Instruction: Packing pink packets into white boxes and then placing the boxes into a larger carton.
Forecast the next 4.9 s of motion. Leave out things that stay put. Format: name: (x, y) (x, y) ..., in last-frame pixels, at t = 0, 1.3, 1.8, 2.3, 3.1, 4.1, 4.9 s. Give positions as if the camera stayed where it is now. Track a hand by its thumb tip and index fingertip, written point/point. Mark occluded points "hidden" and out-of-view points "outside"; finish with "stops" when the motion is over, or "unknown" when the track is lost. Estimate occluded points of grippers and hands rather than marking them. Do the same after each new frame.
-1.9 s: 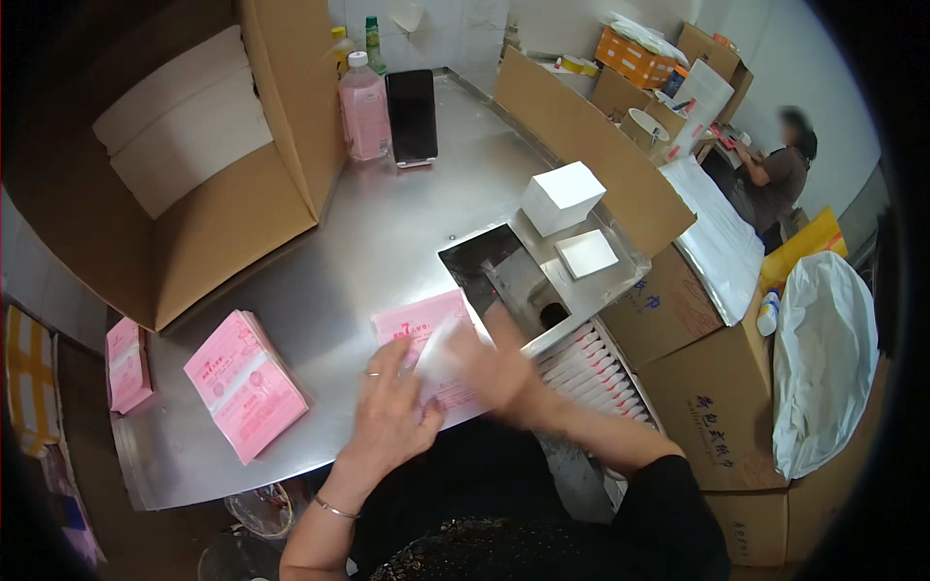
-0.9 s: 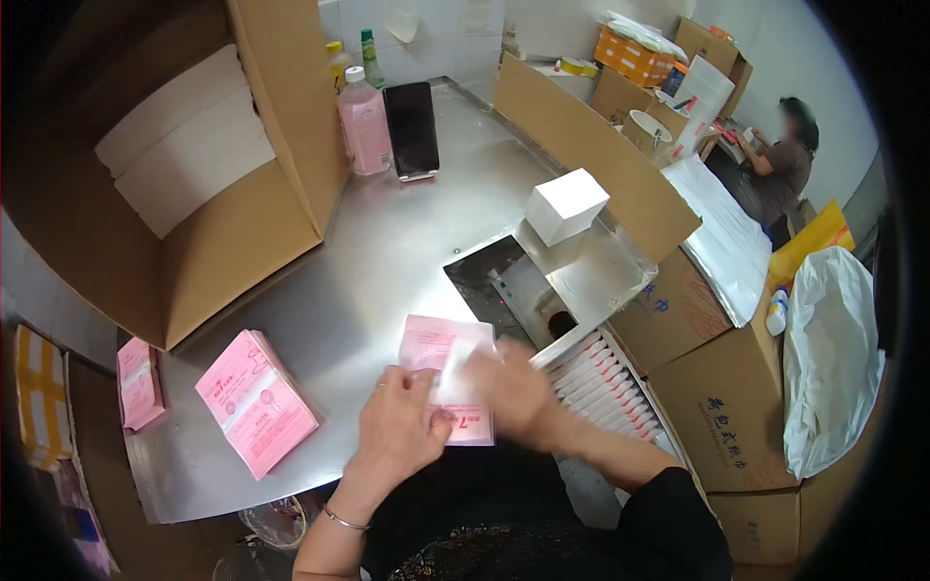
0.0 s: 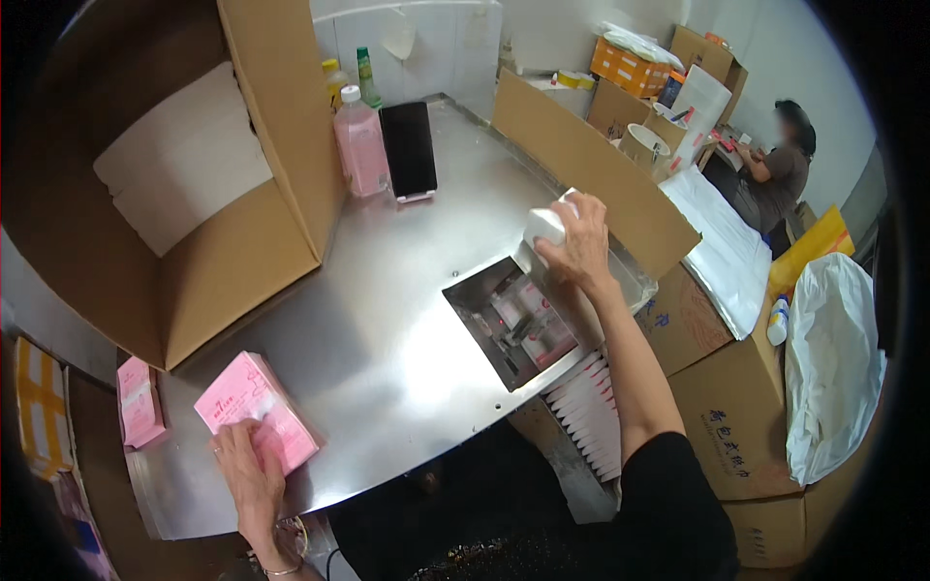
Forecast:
pink plastic tissue sleeve: (256, 413) (416, 361) (431, 389) (443, 386) (492, 315) hidden hidden
pink plastic tissue sleeve: hidden hidden hidden hidden hidden (416, 359) (443, 382)
stack of white tissues: (554, 225) (572, 260) stops
left hand: (261, 453)/(255, 433) (458, 420)/(427, 366) (455, 419)/(422, 378) (452, 412)/(430, 385) (384, 469)/(394, 459) (455, 422)/(428, 364) (459, 416)/(422, 390)
right hand: (542, 244)/(553, 209) (429, 394)/(423, 378) (566, 261)/(573, 265) (578, 263)/(574, 247) (509, 341)/(512, 340) (419, 399)/(412, 379) (564, 267)/(567, 258)

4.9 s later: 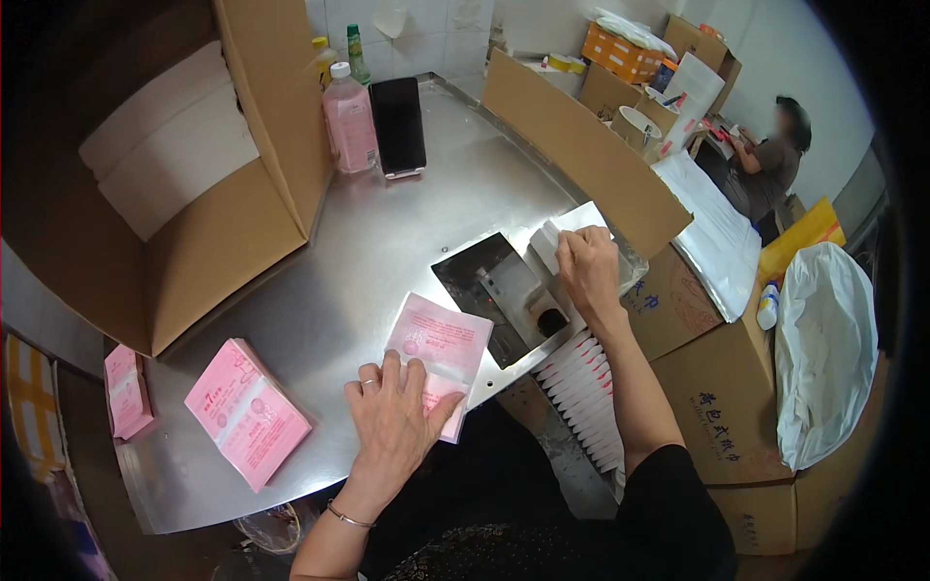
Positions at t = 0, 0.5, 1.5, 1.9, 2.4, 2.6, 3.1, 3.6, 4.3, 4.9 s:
pink plastic tissue sleeve: (434, 363) (428, 361) (523, 307) hidden hidden hidden hidden hidden hidden hidden
pink plastic tissue sleeve: hidden hidden (331, 373) (415, 348) (413, 361) (417, 360) (413, 328) (515, 298) hidden hidden
pink plastic tissue sleeve: hidden hidden hidden hidden hidden hidden hidden (242, 406) (414, 368) (415, 368)
folded white tissues: (575, 225) (430, 400) hidden hidden hidden hidden hidden hidden hidden hidden
left hand: (452, 397)/(414, 370) (435, 410)/(419, 362) (323, 430)/(325, 409) (438, 409)/(401, 348) (428, 389)/(398, 358) (429, 394)/(407, 368) (431, 405)/(415, 344) (253, 449)/(245, 426) (427, 411)/(407, 358) (444, 392)/(411, 366)
right hand: (558, 247)/(561, 238) (460, 400)/(441, 385) (564, 243)/(563, 232) (427, 379)/(421, 362) (557, 248)/(563, 242) (565, 247)/(566, 235) (428, 343)/(421, 325) (549, 250)/(556, 241) (438, 392)/(428, 379) (551, 253)/(558, 251)

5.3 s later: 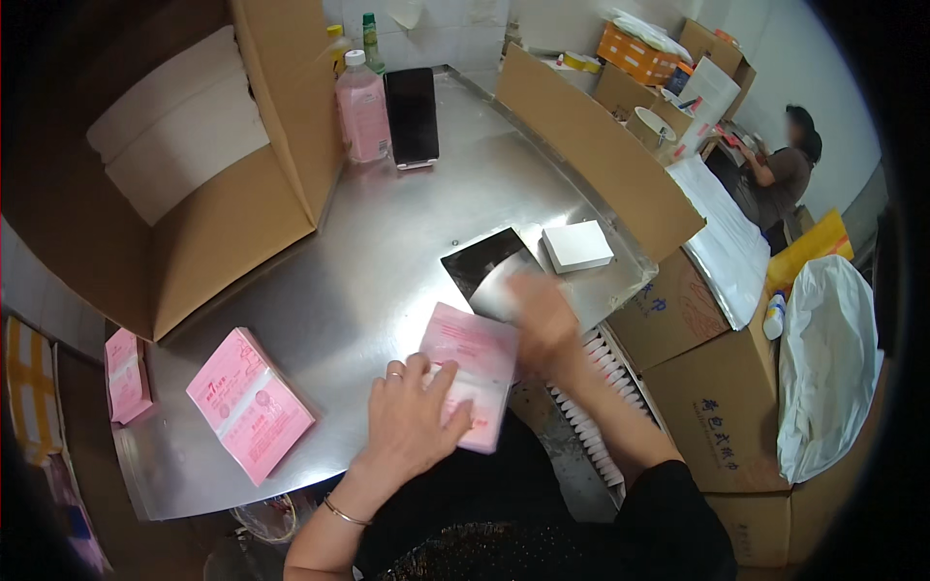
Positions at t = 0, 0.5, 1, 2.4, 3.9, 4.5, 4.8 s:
pink plastic tissue sleeve: (465, 376) (442, 316) (443, 306) hidden hidden hidden hidden
pink plastic tissue sleeve: hidden hidden hidden (421, 331) (504, 296) (547, 311) hidden
pink plastic tissue sleeve: hidden hidden hidden hidden hidden (293, 364) (438, 361)
folded white tissues: (498, 288) (427, 308) hidden hidden hidden hidden hidden
left hand: (464, 406)/(447, 367) (442, 382)/(429, 342) (448, 394)/(441, 340) (447, 393)/(413, 336) (395, 439)/(399, 409) (303, 416)/(306, 388) (432, 401)/(439, 368)
right hand: (521, 331)/(511, 299) (434, 330)/(419, 285) (440, 316)/(443, 299) (421, 364)/(413, 344) (512, 305)/(516, 309) (576, 260)/(580, 258) (548, 287)/(544, 260)

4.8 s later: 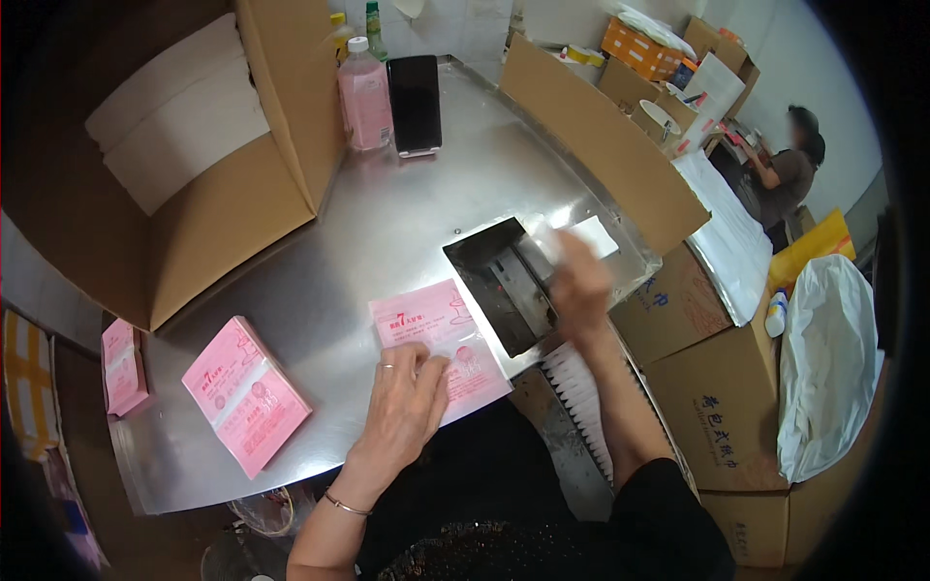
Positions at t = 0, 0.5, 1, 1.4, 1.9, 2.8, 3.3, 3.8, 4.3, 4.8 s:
pink plastic tissue sleeve: (437, 353) (410, 355) (401, 354) (408, 358) (399, 355) stops
long row of white tissues: (164, 81) (164, 81) (164, 81) (164, 81) (164, 81) (168, 79) (171, 75) (153, 72) (152, 208) (377, 223)
left hand: (432, 394)/(439, 360) (435, 382)/(402, 337) (442, 392)/(398, 369) (441, 408)/(409, 372) (325, 380)/(304, 334) (137, 113)/(96, 120) (142, 105)/(107, 106) (131, 121)/(91, 125) (119, 305)/(51, 283) (308, 275)/(272, 235)
right hand: (550, 278)/(546, 250) (453, 342)/(452, 324) (581, 280)/(577, 259) (578, 262)/(583, 245) (413, 238)/(408, 205) (213, 54)/(251, 28) (213, 53)/(250, 10) (213, 62)/(242, 17) (279, 204)/(311, 110) (465, 236)/(469, 190)

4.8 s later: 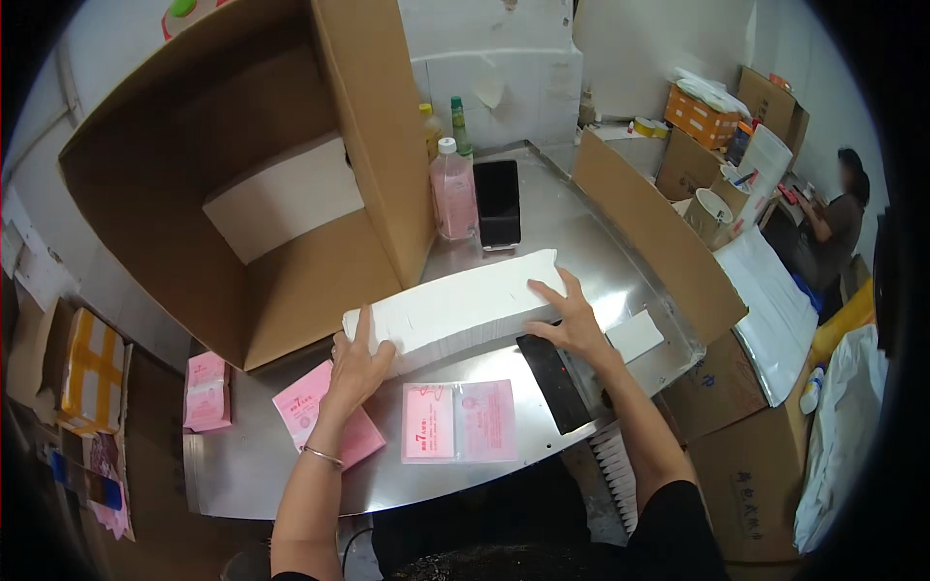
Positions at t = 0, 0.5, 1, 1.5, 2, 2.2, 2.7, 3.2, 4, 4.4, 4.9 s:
long row of white tissues: (453, 311) (432, 320) (434, 316) (416, 326) (395, 331) (407, 330) (452, 287) (571, 273) (602, 254) stops
left hand: (389, 346)/(359, 307) (375, 348)/(341, 320) (390, 343)/(362, 314) (397, 341)/(373, 321) (412, 350)/(362, 305) (413, 359)/(370, 305) (441, 284)/(458, 286) (510, 256)/(511, 262) (514, 413)/(523, 385) (455, 440)/(436, 417) (482, 440)/(463, 412)
right hand: (528, 322)/(534, 282) (578, 305)/(593, 275) (493, 336)/(504, 299) (478, 355)/(469, 303) (502, 312)/(496, 283) (524, 323)/(513, 291) (641, 337)/(640, 337) (656, 302)/(652, 302) (661, 311)/(663, 297) (631, 310)/(638, 303) (646, 311)/(648, 288)

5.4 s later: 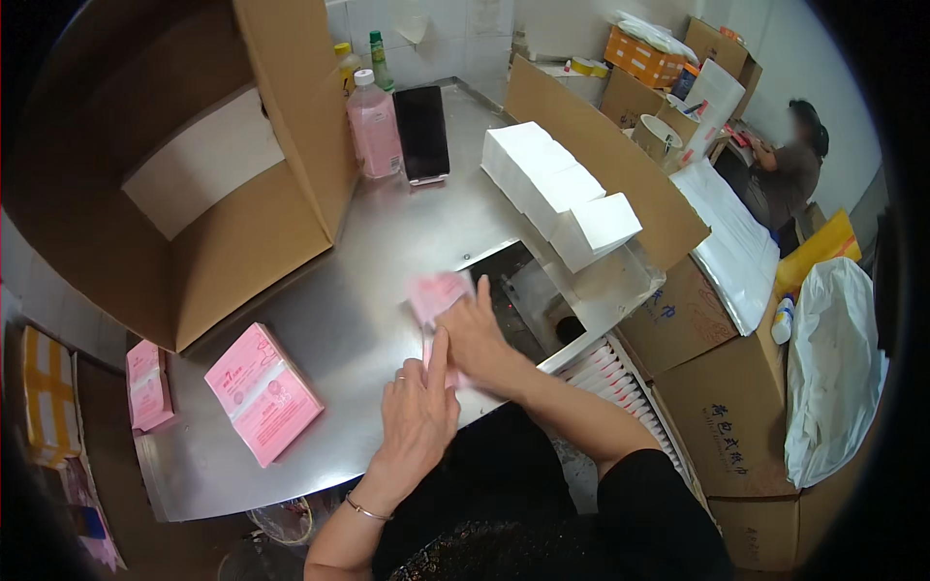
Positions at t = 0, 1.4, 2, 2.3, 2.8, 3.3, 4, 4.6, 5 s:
pink plastic tissue sleeve: hidden (441, 368) (428, 363) (464, 365) (440, 320) (450, 344) (460, 356) (513, 325) (513, 325)
left hand: (451, 401)/(442, 341) (461, 410)/(436, 361) (449, 387)/(423, 357) (461, 396)/(450, 370) (454, 390)/(437, 331) (432, 392)/(416, 338) (435, 380)/(449, 339) (496, 371)/(504, 346) (266, 406)/(259, 396)
right hand: (449, 344)/(447, 333) (464, 397)/(455, 378) (585, 243)/(592, 227) (598, 246)/(597, 223) (445, 348)/(441, 328) (470, 357)/(451, 336) (463, 403)/(490, 415) (585, 285)/(585, 272) (584, 237)/(592, 240)

